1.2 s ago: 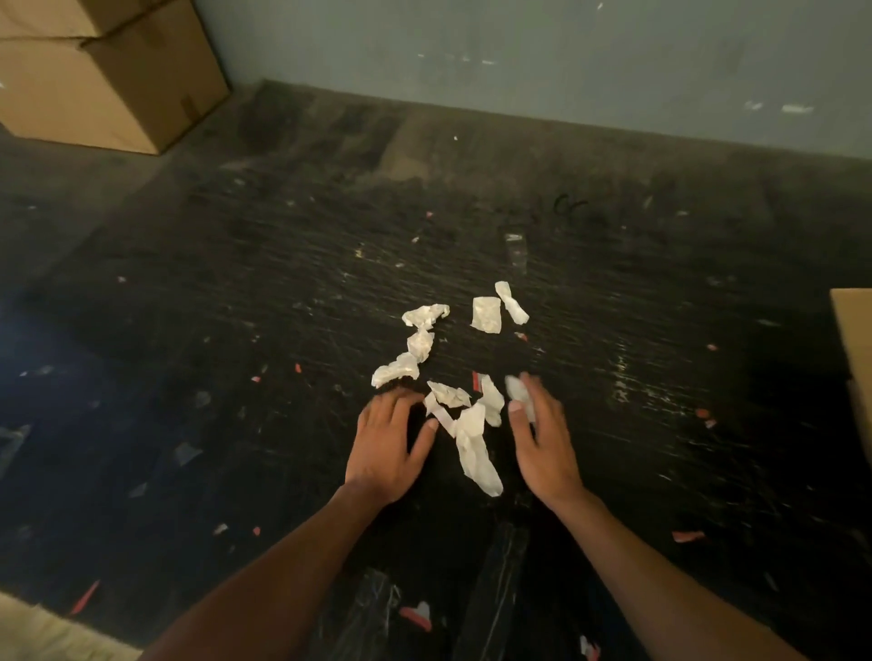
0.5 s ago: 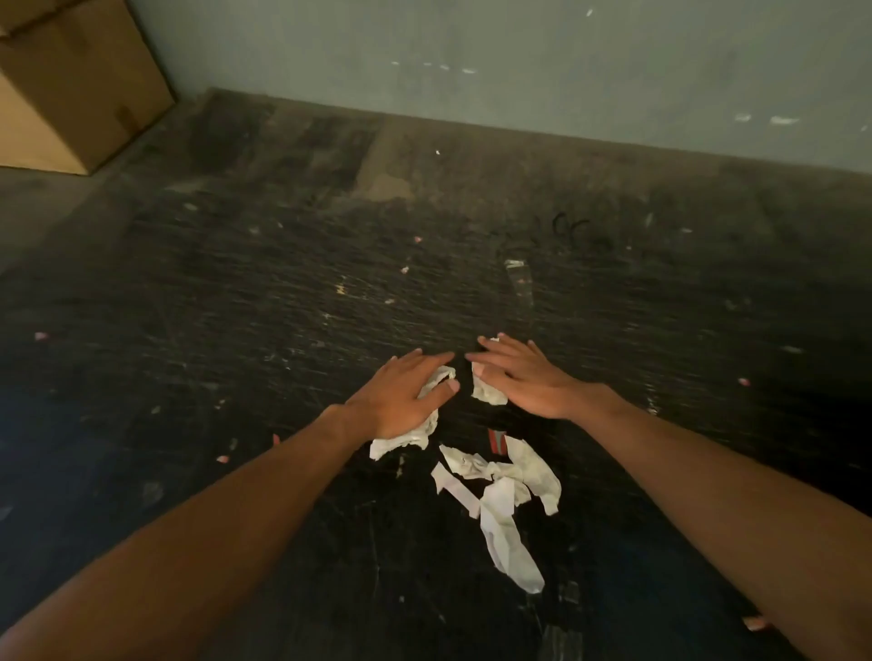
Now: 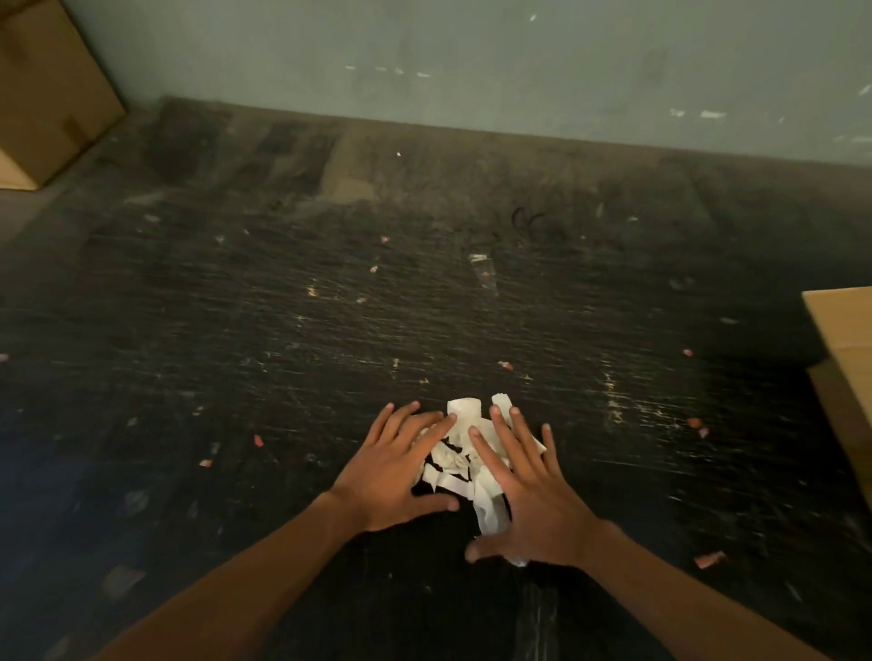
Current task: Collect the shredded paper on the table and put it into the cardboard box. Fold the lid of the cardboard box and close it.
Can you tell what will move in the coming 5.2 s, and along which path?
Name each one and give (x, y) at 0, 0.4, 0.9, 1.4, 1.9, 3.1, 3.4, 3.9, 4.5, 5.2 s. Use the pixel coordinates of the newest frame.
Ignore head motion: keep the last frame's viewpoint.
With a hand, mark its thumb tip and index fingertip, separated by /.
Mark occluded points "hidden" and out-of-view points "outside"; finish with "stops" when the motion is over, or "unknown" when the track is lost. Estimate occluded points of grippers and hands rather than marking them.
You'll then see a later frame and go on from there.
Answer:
bunch of white paper scraps: (439, 463) (422, 459) (422, 444) (443, 450) (724, 391) hidden hidden hidden hidden hidden
bunch of white paper scraps: (490, 466) (478, 426) (484, 465) (607, 515) outside hidden hidden hidden hidden hidden
cardboard box with red print: (846, 382) (846, 382) (846, 382) (846, 382) (846, 382) (846, 382) (846, 382) (846, 382) (846, 382) outside
left hand: (459, 501)/(452, 413) (446, 458)/(435, 446) (425, 444)/(418, 449) (448, 453)/(446, 437) (750, 396)/(726, 421) outside outside outside outside outside
right hand: (463, 556)/(475, 425) (451, 463)/(444, 414) (463, 452)/(468, 450) (589, 486)/(595, 500) outside outside outside outside outside outside

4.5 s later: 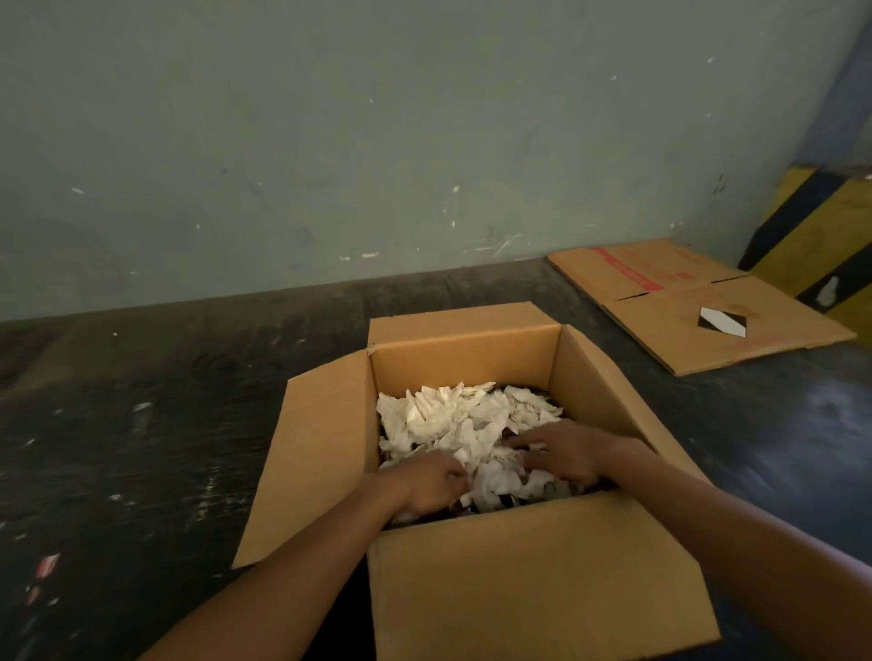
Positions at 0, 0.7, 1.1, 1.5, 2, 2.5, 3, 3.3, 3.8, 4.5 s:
cardboard box with red print: (477, 470) (482, 472) (470, 471) (436, 468) (417, 462) (424, 482) (440, 472) (439, 477) (432, 460) (453, 447)
left hand: (471, 477)/(467, 482) (391, 432)/(386, 415) (386, 423)/(383, 389) (329, 425)/(304, 409) (236, 416)/(197, 402) (333, 486)/(369, 472) (303, 453)/(328, 438) (305, 452)/(328, 435) (272, 412)/(307, 420) (363, 397)/(347, 369)
right hand: (515, 450)/(503, 432) (689, 457)/(722, 476) (611, 410)/(607, 391) (467, 489)/(466, 447) (424, 514)/(451, 464) (417, 518)/(449, 471) (538, 541)/(509, 498) (559, 584)/(535, 505) (524, 468)/(561, 422) (529, 335)/(562, 325)

